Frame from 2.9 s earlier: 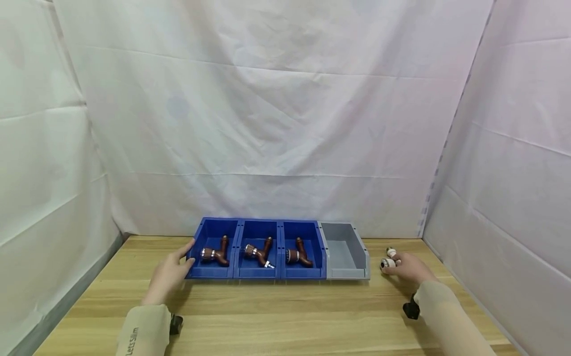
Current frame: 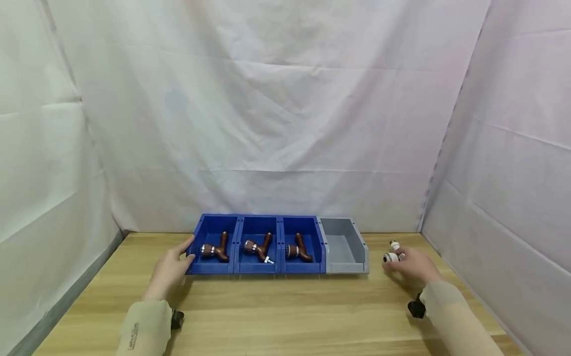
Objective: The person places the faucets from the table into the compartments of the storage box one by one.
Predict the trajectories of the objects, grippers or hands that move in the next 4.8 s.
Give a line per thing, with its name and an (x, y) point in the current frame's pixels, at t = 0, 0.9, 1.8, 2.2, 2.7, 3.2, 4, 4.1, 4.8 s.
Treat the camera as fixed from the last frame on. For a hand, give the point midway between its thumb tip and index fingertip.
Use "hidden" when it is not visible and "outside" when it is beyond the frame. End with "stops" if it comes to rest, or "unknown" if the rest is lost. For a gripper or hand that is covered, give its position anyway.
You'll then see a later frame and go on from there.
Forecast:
white plastic faucet: (393, 253) (394, 249) (397, 248) (398, 245) (397, 244) (396, 245) (393, 240) stops
right hand: (390, 263) (390, 257) (394, 256) (395, 253) (393, 252) (391, 253) (389, 248) stops

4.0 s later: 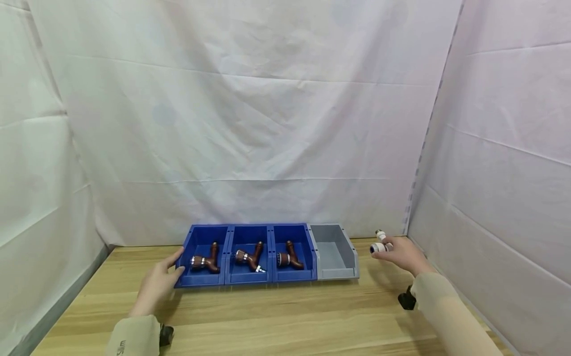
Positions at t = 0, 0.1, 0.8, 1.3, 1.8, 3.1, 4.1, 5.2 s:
white plastic faucet: (381, 243) (381, 242) (379, 241) (378, 239) (377, 239) (369, 236) (366, 234) (362, 230)
right hand: (378, 252) (378, 251) (377, 248) (375, 247) (373, 248) (366, 245) (364, 242) (360, 238)

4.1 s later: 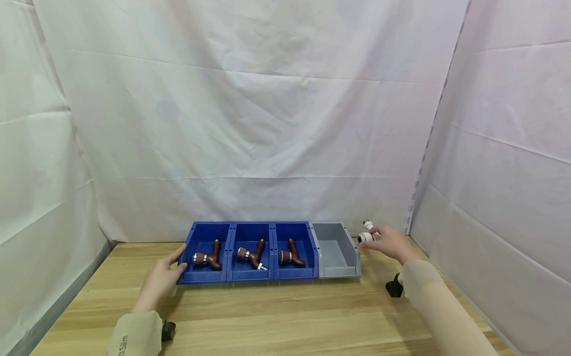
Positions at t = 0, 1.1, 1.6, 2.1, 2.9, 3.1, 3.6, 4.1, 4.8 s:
white plastic faucet: (368, 233) (364, 230) (362, 230) (361, 230) (356, 228) (355, 229) (354, 229) (351, 229) (347, 230)
right hand: (366, 241) (362, 237) (359, 238) (358, 238) (354, 237) (352, 237) (352, 237) (348, 237) (344, 238)

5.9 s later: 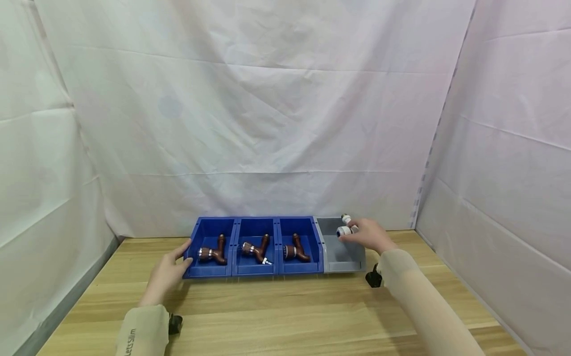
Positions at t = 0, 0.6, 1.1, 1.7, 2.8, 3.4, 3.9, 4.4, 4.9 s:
white plastic faucet: (347, 227) (344, 227) (341, 227) (338, 229) stops
right hand: (344, 234) (342, 235) (338, 235) (335, 237) (330, 236) (330, 237) (330, 241) stops

